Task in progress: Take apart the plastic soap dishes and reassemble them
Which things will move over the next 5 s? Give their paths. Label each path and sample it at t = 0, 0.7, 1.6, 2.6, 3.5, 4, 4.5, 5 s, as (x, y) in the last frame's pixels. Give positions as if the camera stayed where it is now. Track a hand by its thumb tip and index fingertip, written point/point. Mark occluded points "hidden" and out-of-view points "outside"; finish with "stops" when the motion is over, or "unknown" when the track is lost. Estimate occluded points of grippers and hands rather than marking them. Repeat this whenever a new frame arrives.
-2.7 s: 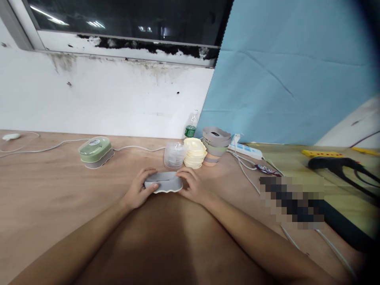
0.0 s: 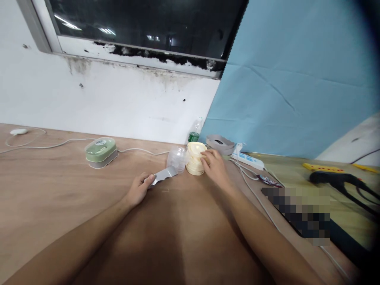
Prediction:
gray slotted soap dish shell: (163, 175) (163, 175) (163, 176) (158, 186) (226, 132) (220, 138) stops
right hand: (203, 159)/(200, 154) (209, 153)/(208, 155) (207, 150)/(206, 151) (184, 179)/(166, 176) (231, 139)/(229, 138) (228, 142)/(224, 139) (233, 136)/(233, 133) (159, 205)/(158, 203)

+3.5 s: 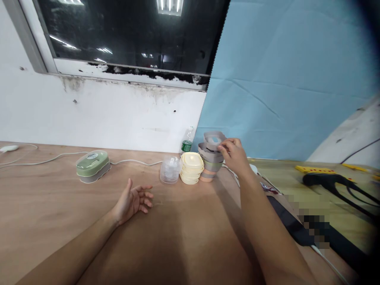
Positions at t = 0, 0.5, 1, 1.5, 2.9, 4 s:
gray slotted soap dish shell: (214, 140) (210, 146) stops
green slotted soap dish shell: (93, 165) (93, 165) (93, 165) hidden (147, 206) (147, 202)
clear soap dish lid: (92, 159) (92, 159) (92, 159) hidden hidden (170, 161)
left hand: (132, 178)/(152, 188) (133, 178)/(152, 188) (123, 178)/(118, 171) unknown
right hand: (220, 147)/(218, 146) (217, 150)/(214, 147) (221, 144)/(221, 142) (151, 219)/(150, 217) unknown

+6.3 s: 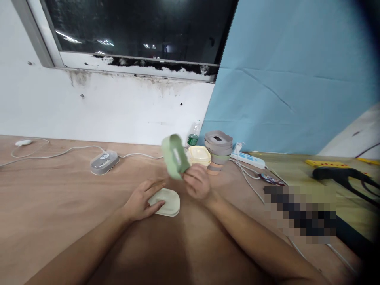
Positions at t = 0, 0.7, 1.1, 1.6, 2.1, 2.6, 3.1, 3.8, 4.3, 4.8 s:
green slotted soap dish shell: (175, 157) (219, 133) (217, 136) (215, 135) (218, 136) stops
cream soap dish tray: (164, 203) (164, 202) (164, 202) (165, 203) (164, 194) (170, 191) (164, 189) (205, 148) (199, 144) (198, 150)
gray slotted soap dish shell: (104, 164) (104, 164) (104, 164) (104, 164) (104, 164) (104, 164) (104, 164) (107, 160) (111, 163) (120, 165)
clear soap dish lid: (104, 159) (104, 159) (104, 159) (104, 159) (104, 159) (104, 159) (104, 159) (105, 157) (110, 159) (119, 161)
left hand: (161, 202)/(166, 187) (160, 196)/(163, 188) (160, 197)/(163, 188) (162, 215)/(166, 189) (162, 209)/(163, 181) (163, 212)/(166, 187) (154, 184)/(153, 176) (113, 163)/(106, 157) (118, 166)/(107, 163) unknown
right hand: (186, 180)/(178, 176) (230, 137)/(219, 136) (227, 141)/(218, 140) (219, 144)/(214, 141) (184, 197)/(176, 192) (189, 191)/(184, 186) (186, 194)/(178, 189) (204, 170)/(203, 170) (204, 153)/(201, 153) (205, 156)/(199, 155)

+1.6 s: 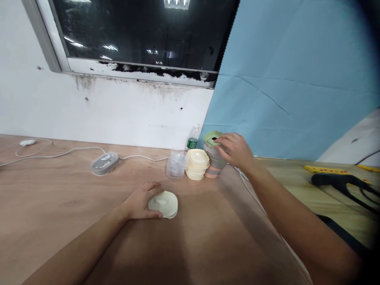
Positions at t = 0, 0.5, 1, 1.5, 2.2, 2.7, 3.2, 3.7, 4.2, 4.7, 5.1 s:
cream soap dish tray: (163, 204) (162, 195) (168, 192) (163, 190) (204, 151) (198, 147) (197, 153) stops
gray slotted soap dish shell: (106, 165) (106, 165) (106, 165) (106, 165) (108, 161) (112, 164) (120, 166) (129, 167) (158, 194) (154, 195) (153, 192)
clear soap dish lid: (105, 160) (105, 160) (105, 160) (105, 160) (107, 158) (111, 161) (119, 162) (128, 163) (158, 189) (170, 175) (188, 142)
left hand: (160, 216)/(164, 191) (160, 210)/(162, 183) (161, 213)/(164, 189) (153, 186)/(153, 177) (113, 164)/(107, 158) (118, 168)/(108, 164) unknown
right hand: (217, 147)/(212, 145) (182, 199)/(174, 194) (187, 193)/(182, 188) (184, 196)/(177, 191) (202, 173)/(202, 173) (203, 156)/(200, 156) (204, 159)/(198, 158) (175, 193)/(169, 190) (169, 203)/(167, 180) (185, 174)/(188, 159) (196, 155)/(196, 158)

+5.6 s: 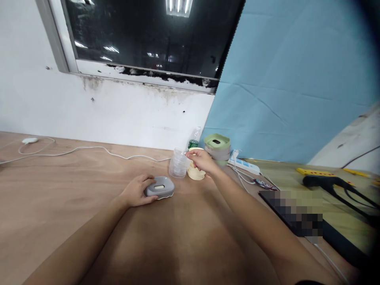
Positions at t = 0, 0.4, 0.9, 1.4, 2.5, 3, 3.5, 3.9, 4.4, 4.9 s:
gray slotted soap dish shell: (160, 188) (161, 185) (181, 180) (176, 176) (173, 188) (168, 190) (167, 190) (173, 186) (174, 187) (207, 199)
cream soap dish tray: (159, 188) (159, 188) (172, 189) (175, 188) (203, 152) (200, 154) stops
left hand: (156, 198)/(158, 183) (156, 196)/(158, 182) (164, 185)/(165, 189) (158, 179)/(158, 189) (163, 192)/(163, 191) (163, 194)/(164, 192) (163, 194)/(164, 192) (162, 193)/(163, 191) (162, 191)/(163, 191) (166, 192)/(170, 190)
right hand: (187, 155)/(186, 157) (194, 168)/(191, 165) (184, 192)/(186, 185) (192, 189)/(195, 190) (215, 162)/(213, 161) (211, 155)/(211, 154) (209, 153)/(209, 153) (205, 139)/(210, 141) (204, 155)/(202, 150) (200, 194)/(195, 188)

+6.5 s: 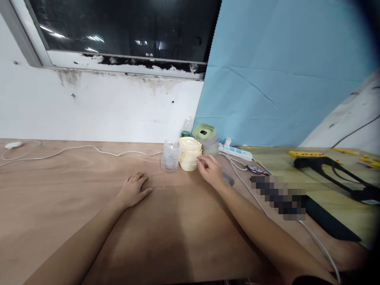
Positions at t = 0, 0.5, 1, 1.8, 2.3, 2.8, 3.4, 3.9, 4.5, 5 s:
gray slotted soap dish shell: (228, 180) (228, 180) (228, 180) (228, 180) (214, 169) (208, 174) (169, 192) (163, 172) (167, 180) (172, 180)
cream soap dish tray: (190, 144) (189, 144) (171, 180) (170, 194) (171, 194) (170, 193) (170, 188) (170, 190) stops
left hand: (151, 189)/(149, 178) (151, 189)/(149, 178) (155, 191)/(152, 170) (159, 191)/(159, 185) (163, 207)/(163, 183) (163, 203)/(163, 182) (162, 209)/(164, 195) (160, 189)/(156, 174) (161, 186)/(160, 180) (165, 192)/(162, 185)
right hand: (199, 162)/(196, 159) (196, 149)/(194, 147) (191, 181)/(190, 182) (179, 189)/(178, 185) (211, 170)/(215, 164) (208, 182)/(213, 171) (191, 208)/(167, 202) (187, 182)/(185, 175) (186, 181)/(183, 178) (184, 184)/(181, 184)

